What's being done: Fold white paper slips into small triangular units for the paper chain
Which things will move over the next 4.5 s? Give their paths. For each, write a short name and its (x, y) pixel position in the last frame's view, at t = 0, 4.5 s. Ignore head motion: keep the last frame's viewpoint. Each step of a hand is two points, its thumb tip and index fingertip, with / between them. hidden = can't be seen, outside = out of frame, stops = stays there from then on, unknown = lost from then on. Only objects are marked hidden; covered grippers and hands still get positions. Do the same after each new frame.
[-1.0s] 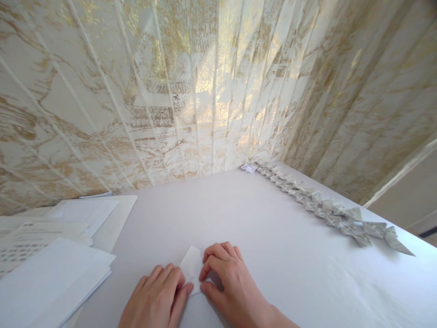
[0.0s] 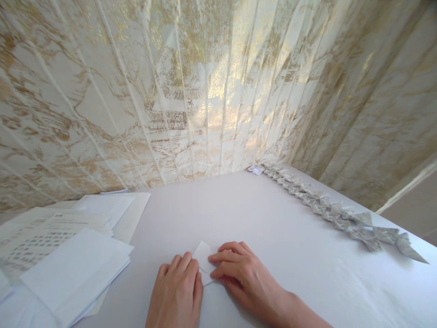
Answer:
right hand: (222, 278)/(211, 284) (215, 256)/(208, 252)

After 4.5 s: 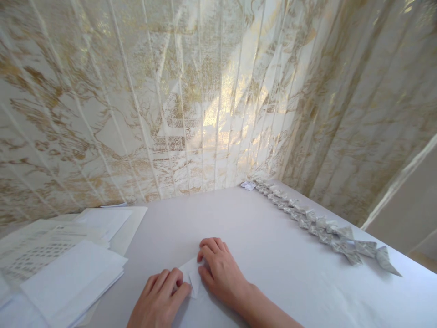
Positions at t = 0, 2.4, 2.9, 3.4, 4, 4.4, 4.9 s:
folded white paper slip: (192, 278) (198, 296) (193, 295) (186, 299) (187, 302) (185, 302) (189, 299)
right hand: (205, 268)/(198, 264) (209, 304)/(195, 295) (199, 300)/(199, 295) (195, 294)/(197, 292) (194, 297)/(191, 282) (196, 294)/(189, 282) (210, 288)/(195, 279)

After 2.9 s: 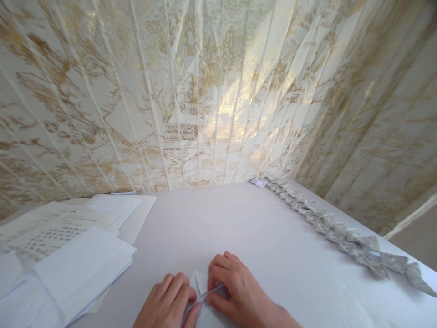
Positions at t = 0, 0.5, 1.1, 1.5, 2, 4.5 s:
folded white paper slip: (202, 293) (195, 297) (196, 300) (193, 300) (198, 298) (196, 286)
right hand: (209, 300)/(209, 295) (204, 292)/(206, 291) (203, 296)/(201, 280) (205, 293)/(199, 279) (220, 288)/(204, 277) (221, 285)/(217, 292)

